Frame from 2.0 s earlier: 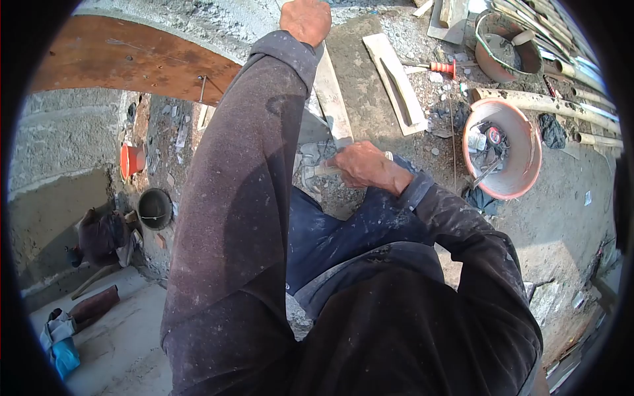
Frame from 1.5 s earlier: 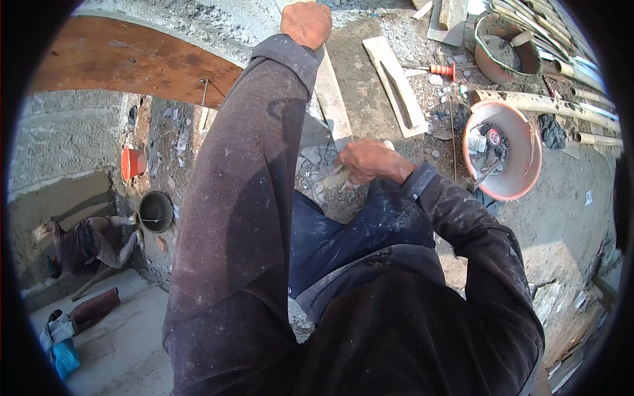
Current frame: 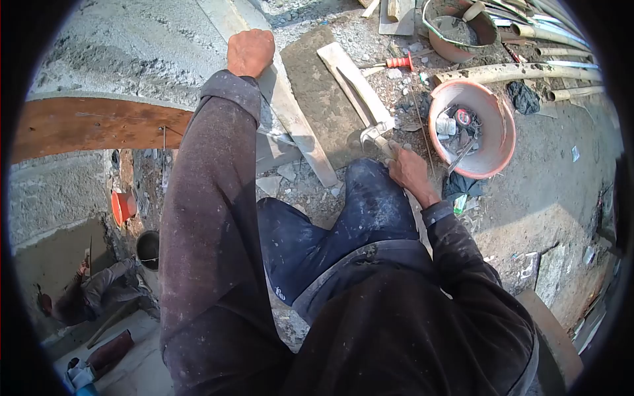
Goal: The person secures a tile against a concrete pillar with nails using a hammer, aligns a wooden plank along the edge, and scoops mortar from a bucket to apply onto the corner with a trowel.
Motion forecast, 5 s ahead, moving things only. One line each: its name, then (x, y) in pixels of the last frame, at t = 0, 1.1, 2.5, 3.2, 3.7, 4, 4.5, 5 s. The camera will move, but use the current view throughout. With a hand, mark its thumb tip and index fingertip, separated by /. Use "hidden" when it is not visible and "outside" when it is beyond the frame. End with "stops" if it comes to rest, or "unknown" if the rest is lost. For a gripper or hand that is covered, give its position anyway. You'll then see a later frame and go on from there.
claw hammer with wooden handle: (383, 146) (415, 160) (415, 160) (415, 153) (410, 149) (410, 147) (409, 146) (373, 160)
long wooden plank: (274, 87) (330, 66) (358, 72) stops
left hand: (265, 46)/(264, 45) (240, 244)/(269, 229) (351, 182)/(363, 171) (239, 168)/(274, 164) (266, 164)/(273, 169) (300, 167)/(291, 170) (300, 164)/(299, 166) (302, 162)/(298, 164)
right hand: (391, 165)/(390, 145) (404, 111)/(409, 93) (445, 155)/(449, 156) (421, 177)/(424, 162) (421, 164)/(422, 155) (423, 164)/(420, 153) (421, 164)/(420, 152) (389, 169)/(392, 153)

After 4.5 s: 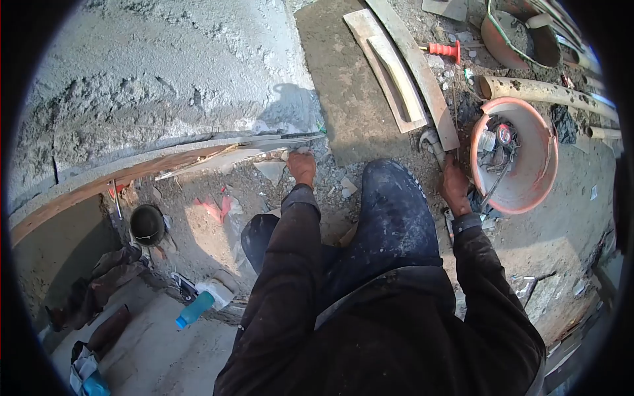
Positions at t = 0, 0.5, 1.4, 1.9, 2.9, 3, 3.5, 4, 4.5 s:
claw hammer with wooden handle: (439, 152) (402, 177) (322, 178) (327, 191) (328, 206) (329, 206) (333, 219) (344, 204) hidden
long wooden plank: (413, 57) (413, 57) (413, 57) (413, 57) (413, 57) (413, 57) (413, 57) (369, 26) (322, 163)
left hand: (309, 150)/(307, 151) (312, 145)/(306, 147) (315, 144)/(308, 144) (316, 138)/(309, 140) (237, 152)/(260, 132) (239, 150)/(262, 132) (241, 150)/(259, 129) (244, 151)/(263, 130) (356, 182)/(365, 165)
right hand: (448, 174)/(449, 161) (418, 189)/(424, 169) (341, 188)/(342, 184) (347, 192)/(348, 188) (347, 205)/(343, 193) (346, 204)/(342, 192) (341, 204)/(336, 187) (417, 139)/(434, 108) (352, 244)/(365, 206)

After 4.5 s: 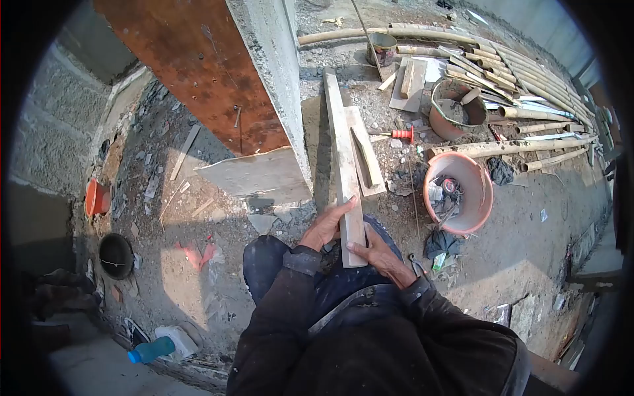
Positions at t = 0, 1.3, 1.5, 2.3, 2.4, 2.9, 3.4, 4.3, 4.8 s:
claw hammer with wooden handle: hidden (335, 248) (335, 248) (330, 245) (330, 245) (330, 245) (330, 245) (330, 245) (317, 251)
long wooden plank: (343, 158) (316, 124) (310, 127) (310, 135) (311, 136) (310, 140) (309, 135) (343, 98) (367, 137)
left hand: (349, 198)/(351, 199) (333, 249)/(334, 243) (333, 252)/(331, 248) (237, 195)/(263, 202) (234, 194)/(263, 202) (250, 173)/(259, 174) stops
right hand: (347, 243)/(353, 224) (312, 129)/(317, 126) (307, 139)/(314, 133) (306, 139)/(313, 131) (305, 139)/(312, 131) (305, 139)/(309, 132) (305, 140)/(310, 132) (369, 120)/(376, 117) (327, 256)/(328, 253)

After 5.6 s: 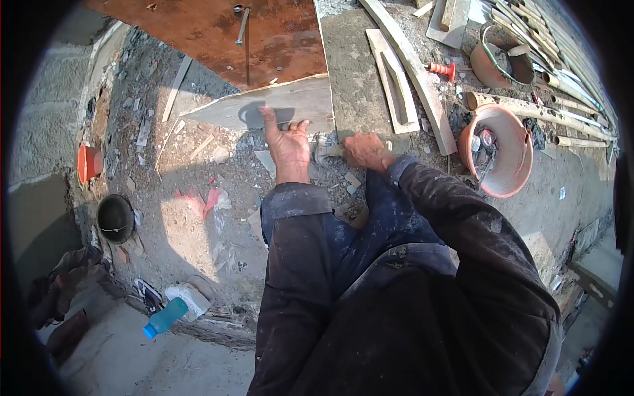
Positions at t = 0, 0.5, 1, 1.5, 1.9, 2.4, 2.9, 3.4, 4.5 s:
claw hammer with wooden handle: (337, 151) (330, 156) (338, 179) (338, 165) (341, 150) (332, 142) (336, 156) (360, 203) (339, 165)
right hand: (349, 158)/(354, 156) (342, 159)/(348, 156) (350, 174)/(352, 166) (345, 160)/(346, 153) (346, 149)/(348, 138) (343, 142)/(352, 137) (348, 158)/(354, 151) (366, 210)/(368, 196) (346, 152)/(352, 147)

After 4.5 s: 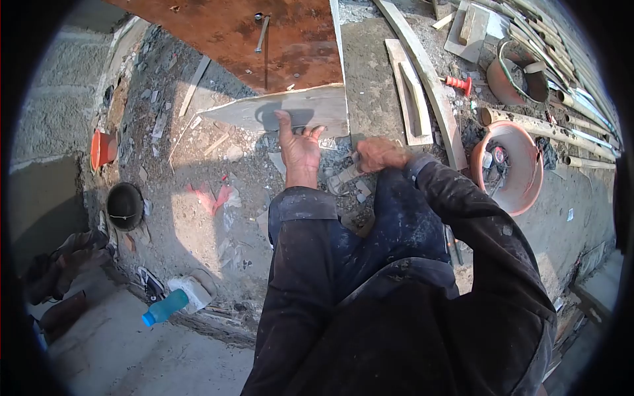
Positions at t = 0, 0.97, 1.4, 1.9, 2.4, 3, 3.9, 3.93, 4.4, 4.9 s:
claw hammer with wooden handle: (351, 173) (358, 151) (390, 208) (448, 214) (476, 246) (514, 197) (505, 190) stops
long wooden plank: (431, 79) (431, 79) (431, 79) (431, 79) (431, 79) (431, 79) (431, 79) (431, 79) (424, 57) (472, 38)
left hand: (278, 111)/(285, 108) (281, 113)/(290, 111) (278, 112)/(287, 116) (314, 149)/(307, 137) (307, 227)/(288, 198) (305, 224)/(283, 197) (308, 227)/(289, 201) (307, 227)/(288, 201) (307, 239)/(279, 209) (308, 239)/(286, 212)
right hand: (358, 161)/(364, 156) (363, 165)/(369, 147) (393, 221)/(405, 211) (445, 225)/(445, 231) (470, 265)/(477, 256) (515, 203)/(513, 203) (448, 194)/(448, 191) (450, 185)/(453, 180) (439, 144)/(452, 118) (516, 118)/(526, 106)

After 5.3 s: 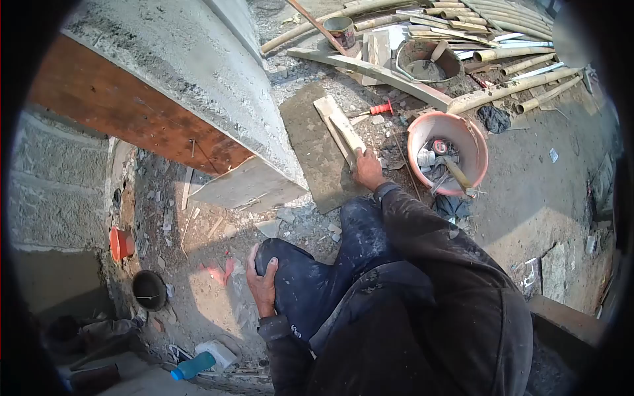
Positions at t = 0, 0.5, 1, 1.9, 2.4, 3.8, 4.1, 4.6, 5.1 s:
long wooden plank: (374, 71) (374, 71) (374, 71) (374, 71) (374, 71) (374, 71) (374, 71) (357, 75) (399, 136)
wooden plastering float: (341, 131) (357, 103) (364, 134) (364, 134) (362, 151) (459, 140) stops
pink plastic bucket of tools: (447, 152) (447, 152) (446, 153) (507, 165) stops
left hand: (275, 261)/(259, 247) (276, 261)/(259, 247) (272, 255)/(258, 242) (275, 250)/(260, 238) (275, 255)/(259, 242) (272, 253)/(260, 241) (275, 252)/(259, 240) (278, 247)/(261, 235) (274, 246)/(262, 235)
right hand: (354, 167)/(358, 150) (377, 109)/(378, 98) (482, 162)/(488, 148) (429, 135)/(431, 124) (391, 168)/(391, 164) (459, 166)/(469, 155) (448, 98)/(448, 100) (400, 139)/(405, 128) (427, 243)/(430, 231)

